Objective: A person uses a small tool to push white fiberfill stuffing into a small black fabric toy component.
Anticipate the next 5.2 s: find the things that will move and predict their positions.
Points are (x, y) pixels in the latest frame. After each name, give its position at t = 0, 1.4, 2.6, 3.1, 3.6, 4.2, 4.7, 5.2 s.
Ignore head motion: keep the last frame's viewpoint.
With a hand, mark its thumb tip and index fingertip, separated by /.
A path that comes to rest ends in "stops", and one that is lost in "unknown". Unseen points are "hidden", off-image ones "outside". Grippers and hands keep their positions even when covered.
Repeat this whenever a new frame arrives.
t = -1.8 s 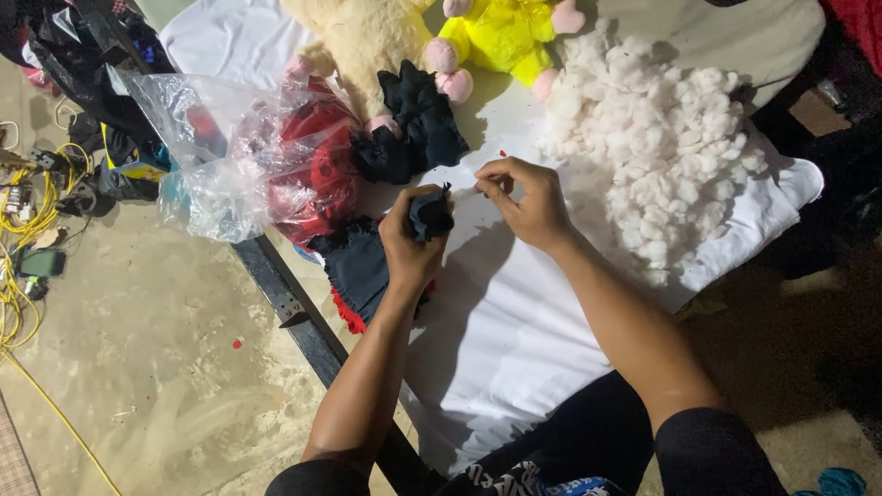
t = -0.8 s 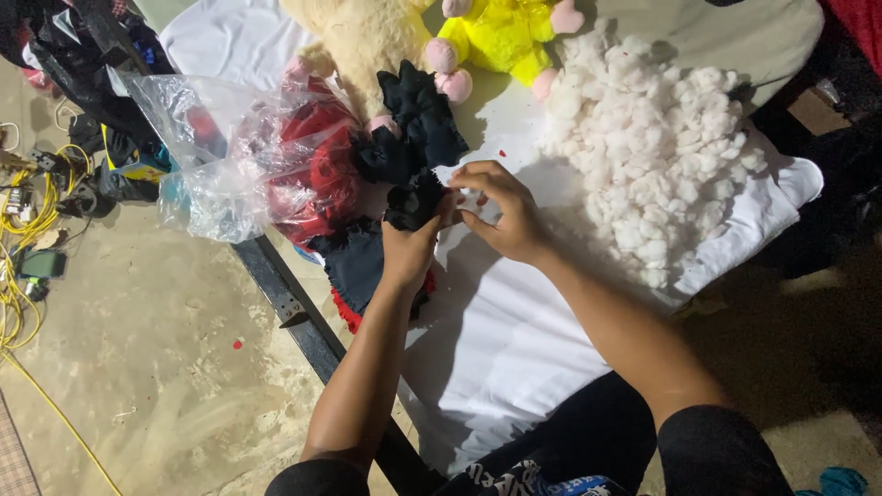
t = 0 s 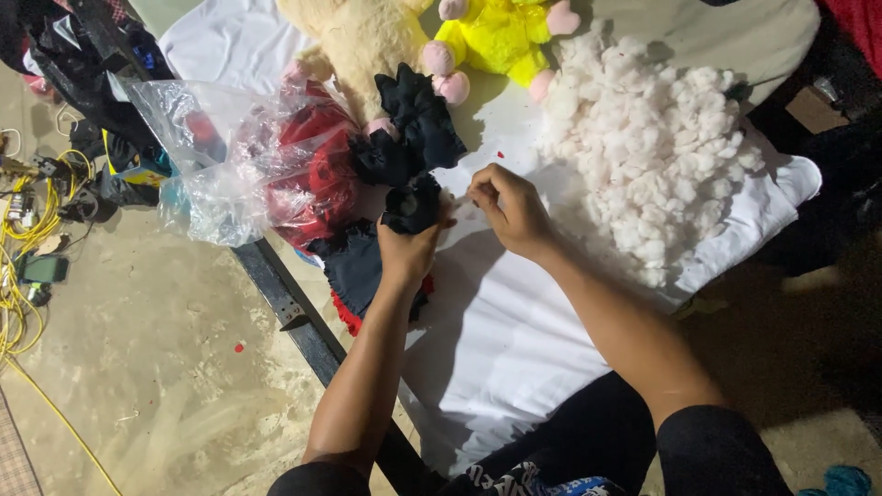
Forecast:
small black fabric toy piece: (411, 205) (410, 206) (398, 212) (394, 209) (403, 207) (416, 211) (421, 213) (426, 215)
thin white stuffing stick: (463, 201) (486, 171) (453, 199) (456, 193) (470, 189) (461, 189) (460, 198) (463, 206)
left hand: (452, 209)/(441, 203) (430, 196)/(442, 217) (437, 201)/(419, 200) (426, 193)/(411, 198) (442, 202)/(422, 199) (431, 220)/(427, 189) (448, 211)/(434, 192) (454, 213)/(436, 197)
right hand: (473, 187)/(474, 196) (511, 160)/(497, 166) (470, 198)/(466, 201) (483, 189)/(480, 195) (482, 188)/(494, 184) (475, 189)/(483, 187) (472, 202)/(476, 198) (467, 207)/(474, 205)

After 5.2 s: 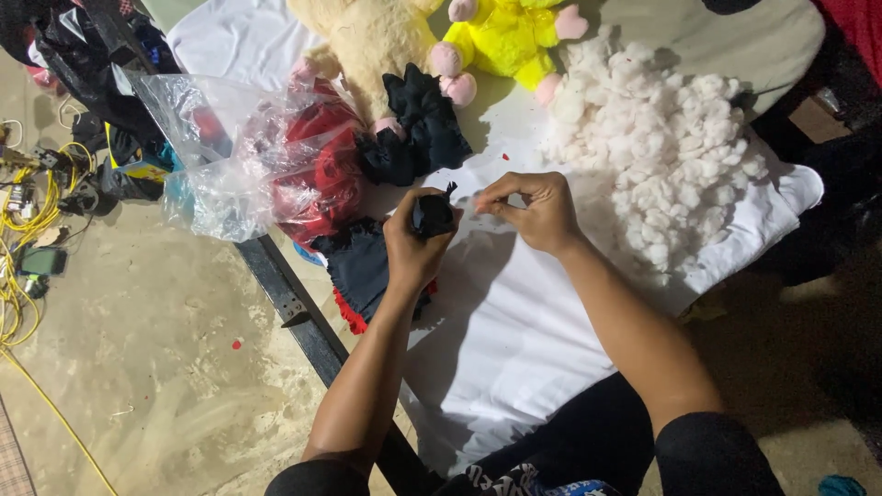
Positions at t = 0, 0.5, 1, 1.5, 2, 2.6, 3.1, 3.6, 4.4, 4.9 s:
small black fabric toy piece: (433, 215) (437, 216) (439, 217) (447, 219) (457, 225) (411, 208) (395, 206) (403, 208) (422, 208) (393, 201)
thin white stuffing stick: (470, 207) (469, 218) (465, 196) (478, 200) hidden hidden hidden hidden (452, 203) (474, 191)
left hand: (461, 213)/(443, 197) (462, 213)/(445, 198) (463, 215)/(446, 199) (466, 230)/(457, 203) (470, 240)/(463, 208) (438, 201)/(430, 192) (412, 191)/(398, 179) (423, 198)/(413, 191) (446, 204)/(434, 195) (408, 190)/(401, 182)
right hand: (474, 208)/(481, 206) (473, 213)/(484, 203) (481, 192)/(473, 194) (485, 193)/(491, 201) (480, 204)/(466, 193) (494, 177)/(486, 156) (448, 211)/(456, 206) (438, 209)/(450, 214) (462, 210)/(460, 207) (488, 189)/(485, 189)

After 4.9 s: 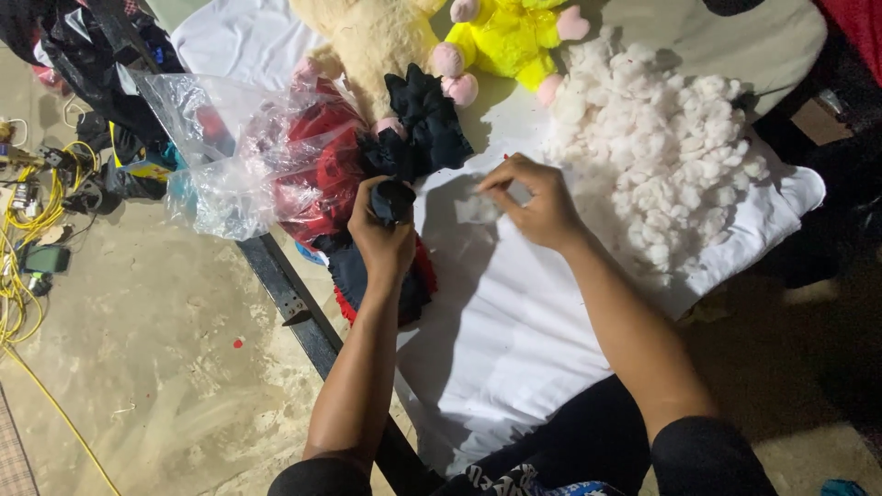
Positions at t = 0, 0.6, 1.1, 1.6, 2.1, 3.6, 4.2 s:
small black fabric toy piece: (391, 201) (407, 205) (408, 206) (407, 207) (412, 207) (398, 206) (409, 208)
thin white stuffing stick: (471, 192) (467, 200) (459, 202) (462, 194) (464, 196) (464, 204) (452, 225)
left hand: (406, 190)/(399, 182) (430, 196)/(425, 197) (434, 196)/(430, 195) (436, 195)/(429, 195) (444, 201)/(445, 196) (435, 197)/(427, 201) (440, 197)/(432, 199)
right hand: (486, 189)/(482, 189) (475, 194)/(483, 198) (475, 195)/(475, 194) (487, 182)/(473, 189) (485, 190)/(475, 189) (471, 198)/(476, 200) (466, 226)/(465, 226)

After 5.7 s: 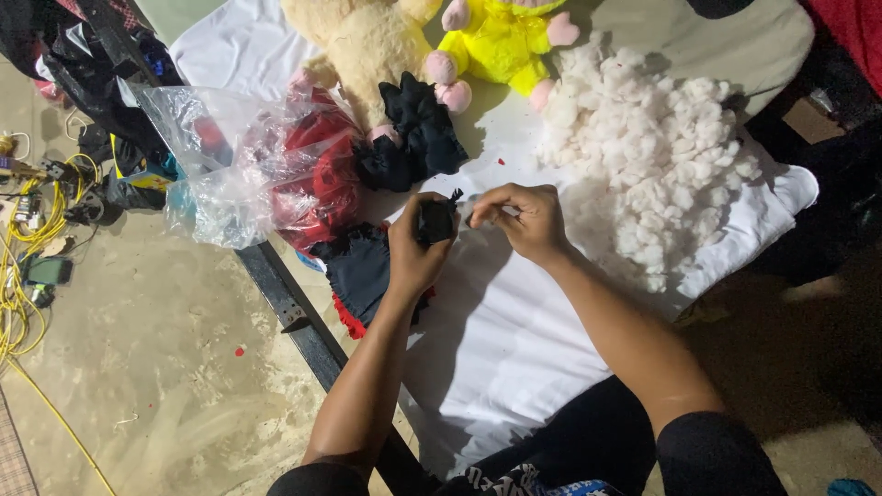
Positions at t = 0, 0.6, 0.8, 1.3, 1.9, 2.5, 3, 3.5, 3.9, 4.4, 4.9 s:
small black fabric toy piece: (436, 220) (448, 230) (448, 232) (451, 231) (402, 214) (415, 214) (419, 213) (414, 213) (414, 215) (403, 214) (416, 213)
thin white stuffing stick: (466, 223) (463, 215) hidden hidden hidden hidden (457, 210) (451, 212) (457, 209) (489, 185) (475, 193)
left hand: (458, 219)/(444, 202) (465, 236)/(459, 210) (467, 237)/(462, 214) (471, 238)/(464, 211) (425, 202)/(429, 210) (437, 200)/(430, 207) (460, 215)/(446, 210) (450, 210)/(441, 213) (450, 214)/(439, 209) (431, 207)/(422, 209) (448, 211)/(442, 207)
right hand: (474, 209)/(474, 210) (462, 213)/(464, 208) (451, 224)/(456, 223) (463, 236)/(456, 224) (477, 209)/(470, 193) (458, 217)/(465, 220) (462, 217)/(458, 212) (463, 215)/(460, 209) (471, 201)/(468, 207) (516, 163)/(522, 168) (485, 183)/(488, 185)

